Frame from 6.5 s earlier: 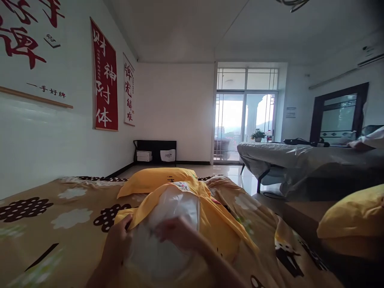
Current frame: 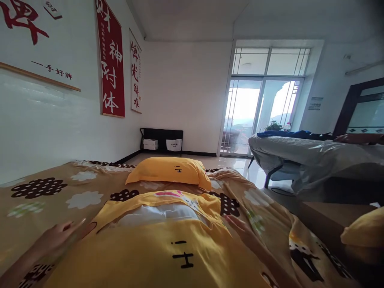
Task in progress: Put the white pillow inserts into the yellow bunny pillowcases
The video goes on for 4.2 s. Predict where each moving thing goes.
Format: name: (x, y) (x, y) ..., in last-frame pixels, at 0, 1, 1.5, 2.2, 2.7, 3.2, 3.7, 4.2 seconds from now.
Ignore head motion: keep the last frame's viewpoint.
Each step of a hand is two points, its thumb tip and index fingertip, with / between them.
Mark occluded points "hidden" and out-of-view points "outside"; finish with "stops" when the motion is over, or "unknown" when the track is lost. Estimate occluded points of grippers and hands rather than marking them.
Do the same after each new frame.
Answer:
white pillow insert: (157, 214) hidden hidden (161, 217) (162, 220) (167, 219) (167, 219) (165, 214)
yellow bunny pillowcase: (161, 244) hidden hidden (167, 238) (162, 243) (166, 244) (165, 243) (165, 237)

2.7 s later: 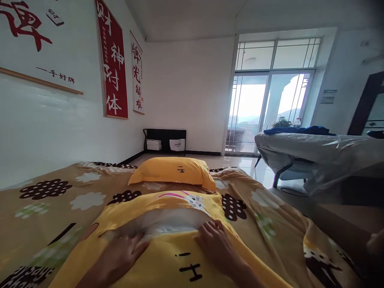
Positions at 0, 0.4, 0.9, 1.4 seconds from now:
left hand: (149, 240)/(147, 244) (147, 237)/(148, 229) (148, 236)/(150, 233) (150, 227)/(152, 230)
right hand: (197, 236)/(200, 240) (205, 240)/(208, 245) (205, 240)/(207, 245) (207, 214)/(206, 217)

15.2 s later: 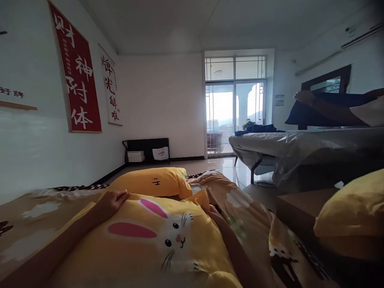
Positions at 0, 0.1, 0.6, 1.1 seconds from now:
yellow bunny pillowcase: (153, 240) (145, 240) (122, 240) (113, 246)
left hand: (130, 194)/(123, 203) (120, 192)/(112, 203) (98, 188)/(90, 200) (112, 209)/(114, 208)
right hand: (203, 201)/(198, 205) (199, 197)/(199, 204) (168, 193)/(165, 190) outside/(169, 278)

